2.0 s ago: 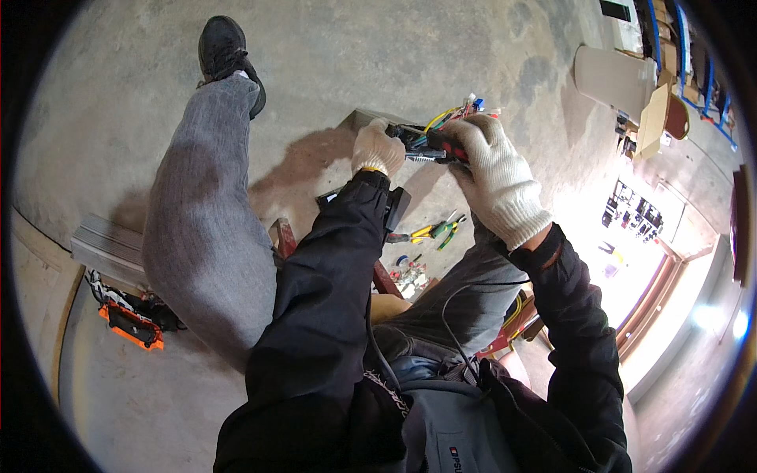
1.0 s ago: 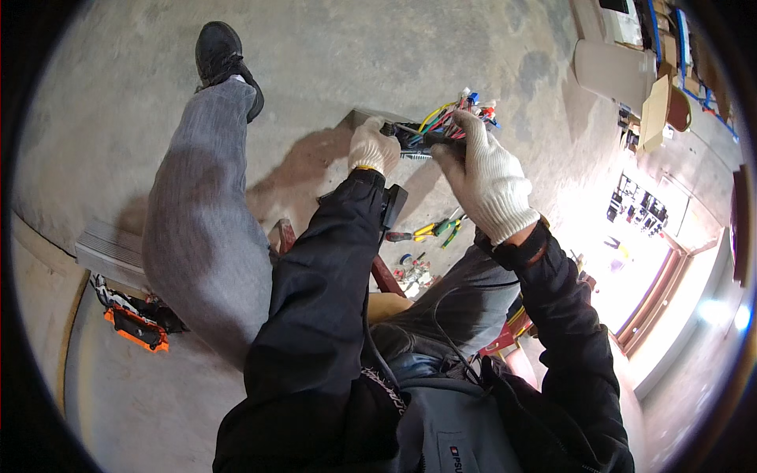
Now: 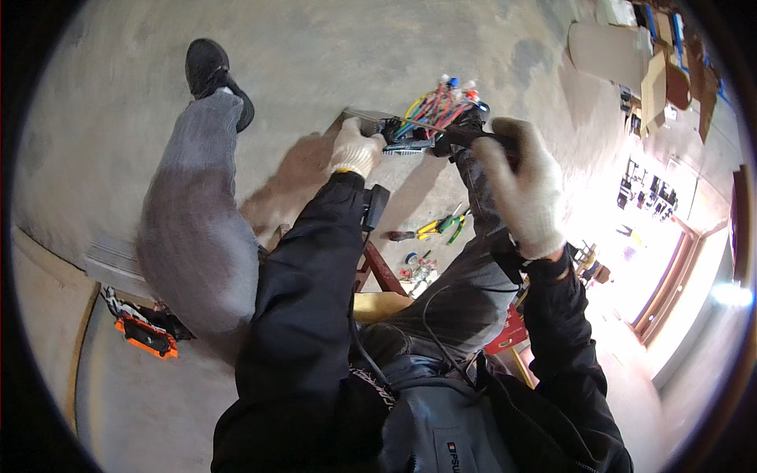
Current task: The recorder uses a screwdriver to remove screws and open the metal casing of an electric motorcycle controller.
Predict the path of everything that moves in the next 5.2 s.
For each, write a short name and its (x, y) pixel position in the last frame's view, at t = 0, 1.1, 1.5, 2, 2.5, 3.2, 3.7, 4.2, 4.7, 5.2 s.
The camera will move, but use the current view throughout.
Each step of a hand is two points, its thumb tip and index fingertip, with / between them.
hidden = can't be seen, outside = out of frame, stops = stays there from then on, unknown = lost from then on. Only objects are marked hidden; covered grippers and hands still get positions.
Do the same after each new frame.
black and red screwdriver: (461, 137) (375, 188) (357, 187) (368, 180) (451, 212) (505, 287) (496, 299) (495, 322) (495, 329) (494, 331)
small screw: hidden hidden hidden hidden hidden hidden hidden (426, 312) (438, 342) (435, 344)
left hand: (375, 136)/(361, 129) (293, 185)/(287, 189) (301, 178)/(300, 187) (295, 169)/(295, 180) (319, 113)/(342, 139) (419, 218)/(417, 204) (389, 272)/(396, 229) (404, 339)/(425, 294) (427, 361)/(440, 327) (427, 362)/(433, 333)
right hand: (485, 144)/(498, 130) (382, 196)/(389, 191) (361, 191)/(369, 188) (386, 191)/(389, 182) (474, 237)/(468, 202) (519, 306)/(523, 272) (513, 320)/(507, 286) (515, 337)/(512, 303) (515, 345)/(509, 308) (512, 349)/(508, 308)

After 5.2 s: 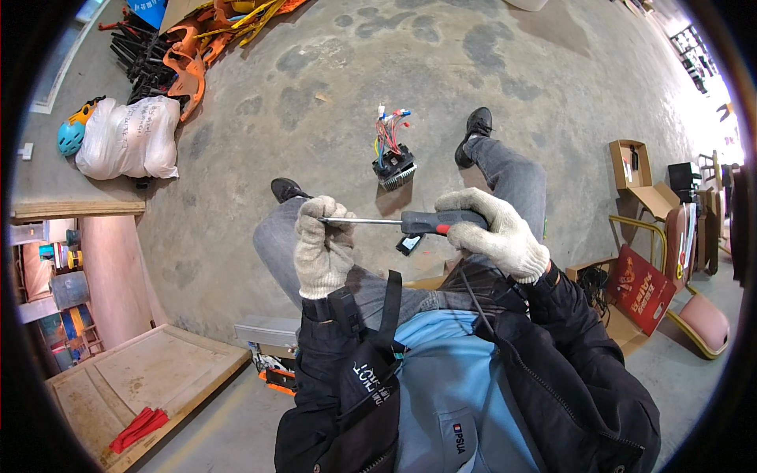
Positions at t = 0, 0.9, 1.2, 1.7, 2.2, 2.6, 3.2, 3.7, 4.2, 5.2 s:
black and red screwdriver: (415, 222) (420, 220) (410, 221) (417, 228) (420, 231) (420, 231) (419, 230) (406, 222) (418, 204) (474, 142)
small screw: (323, 220) (326, 220) (324, 222) (319, 227) (317, 231) (318, 231) (325, 227) (318, 214) (328, 197) (422, 126)
left hand: (308, 222)/(313, 211) (305, 225)/(320, 209) (322, 217)/(330, 202) (297, 234)/(311, 215) (300, 240)/(312, 222) (301, 241)/(311, 224) (311, 229)/(320, 218) (303, 210)/(313, 203) (342, 210)/(340, 186) (387, 169)/(381, 148)
right hand: (454, 234)/(440, 206) (456, 233)/(445, 201) (451, 231)/(439, 208) (462, 240)/(446, 206) (465, 244)/(450, 210) (464, 244)/(451, 209) (464, 227)/(447, 216) (439, 245)/(435, 204) (451, 208)/(442, 189) (493, 148)/(493, 143)

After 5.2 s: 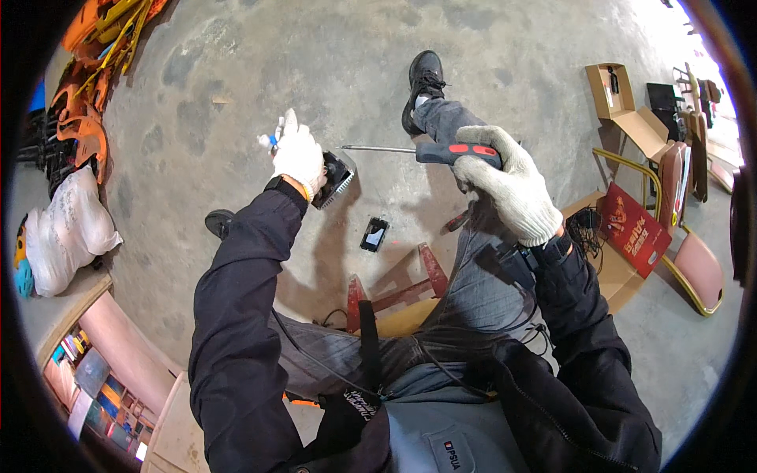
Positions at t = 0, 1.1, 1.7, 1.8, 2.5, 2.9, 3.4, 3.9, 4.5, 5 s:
black and red screwdriver: (431, 153) (393, 151) (356, 146) (350, 146) (345, 147) (343, 149) (332, 150) (323, 154) (321, 155) (307, 149)
metal motor controller with colored wires: (331, 177) (332, 172) (342, 170) (342, 170) (345, 168) (346, 167) (344, 167) (343, 169) (355, 166) (351, 165)
small screw: (344, 147) (330, 157) (314, 154) (310, 154) (312, 154) hidden hidden hidden hidden hidden
left hand: (320, 180)/(304, 153) (330, 186)/(314, 169) (334, 183)/(319, 171) (331, 181)/(320, 173) (330, 175)/(321, 170) (326, 171)/(324, 172) (323, 171)/(323, 173) (327, 173)/(325, 167) (331, 176)/(328, 167) (319, 166)/(302, 158)
right hand: (464, 165)/(460, 143) (418, 161)/(420, 139) (376, 154)/(371, 128) (370, 153)/(365, 130) (363, 156)/(357, 132) (360, 158)/(352, 133) (347, 162)/(338, 142) (347, 171)/(327, 147) (347, 182)/(321, 158) (332, 172)/(305, 143)

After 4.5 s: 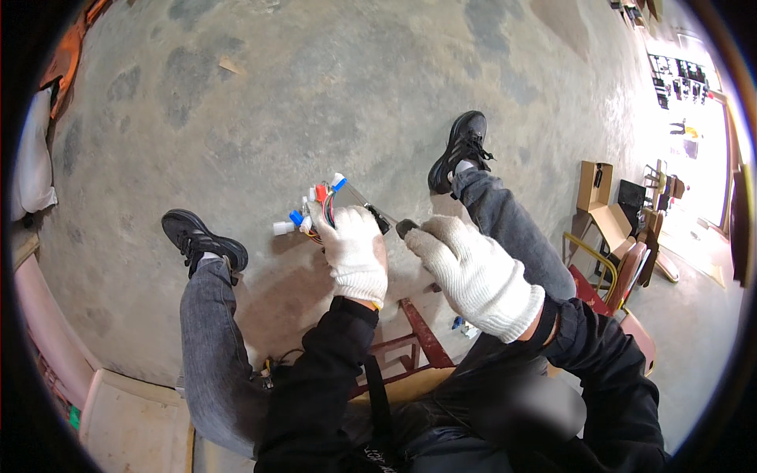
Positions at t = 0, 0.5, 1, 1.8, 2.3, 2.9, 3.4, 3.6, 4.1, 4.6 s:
black and red screwdriver: (405, 228) (397, 220) (388, 222) (404, 214) (400, 216) (395, 213) (407, 210) (397, 212) (413, 201) (391, 216)
metal motor controller with colored wires: (367, 212) (368, 212) (364, 211) (321, 229) (367, 207) (362, 213) stops
left hand: (345, 221)/(342, 208) (340, 208)/(315, 188) (334, 213)/(331, 204) (351, 202)/(347, 188) (356, 215)/(350, 210) (352, 218)/(342, 210) (352, 217)/(341, 208) (357, 217)/(348, 208) (350, 213)/(344, 206) (358, 224)/(345, 209)
right hand: (430, 273)/(410, 236) (421, 259)/(405, 216) (413, 261)/(392, 206) (424, 233)/(423, 190) (418, 250)/(405, 226) (418, 249)/(416, 213) (407, 254)/(396, 218) (418, 243)/(412, 210) (420, 246)/(406, 209) (426, 245)/(412, 211)

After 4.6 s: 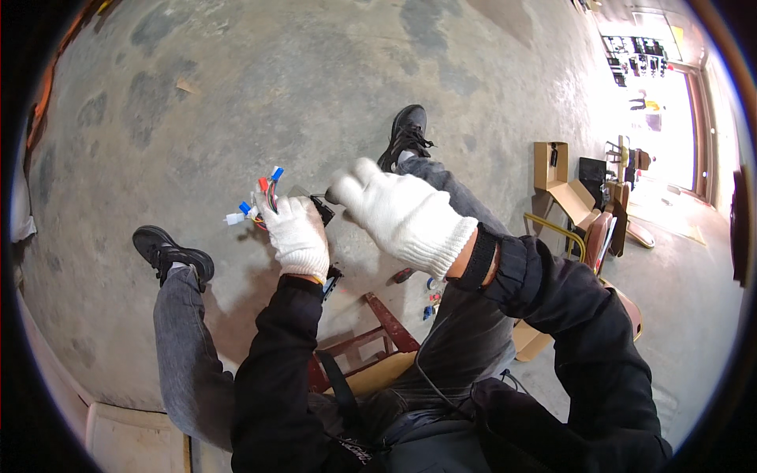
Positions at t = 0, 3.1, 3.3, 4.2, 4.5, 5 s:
black and red screwdriver: (330, 196) hidden hidden (338, 182) (343, 164) (342, 173)
metal motor controller with colored wires: (319, 210) (310, 210) (317, 210) (294, 225) (298, 217) (304, 214)
left hand: (314, 218)/(301, 206) (290, 204)/(283, 182) (290, 197)/(275, 182) (341, 237)/(341, 210) (298, 258)/(270, 256) (304, 234)/(296, 234)
right hand: (366, 220)/(349, 190) (337, 205)/(328, 186) (333, 202)/(320, 184) (352, 180)/(366, 168) (363, 164)/(377, 149) (337, 201)/(349, 190)

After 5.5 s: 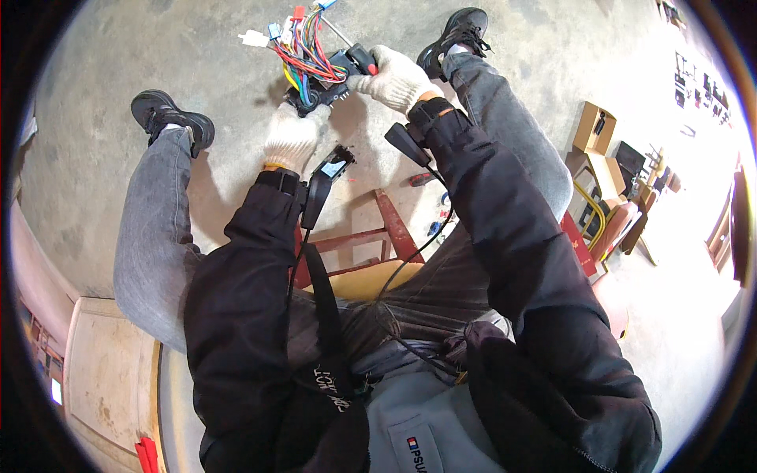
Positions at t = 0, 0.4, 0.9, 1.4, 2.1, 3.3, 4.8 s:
black and red screwdriver: (357, 56) (357, 55) (355, 56) (391, 71) (383, 78) (348, 159) (392, 179)
metal motor controller with colored wires: (322, 85) (323, 85) (317, 88) (338, 77) (336, 79) (320, 82) (320, 82)
left hand: (326, 109)/(319, 104) (314, 124)/(320, 109) (315, 123)/(315, 114) (307, 96)/(295, 76) (309, 94)/(299, 81) (140, 61)/(167, 26) (151, 83)/(184, 58)
right hand: (350, 85)/(371, 70) (350, 85)/(371, 69) (343, 88)/(355, 68) (363, 89)/(366, 82) (359, 92)/(367, 91) (357, 173)/(361, 161) (406, 189)/(407, 181)

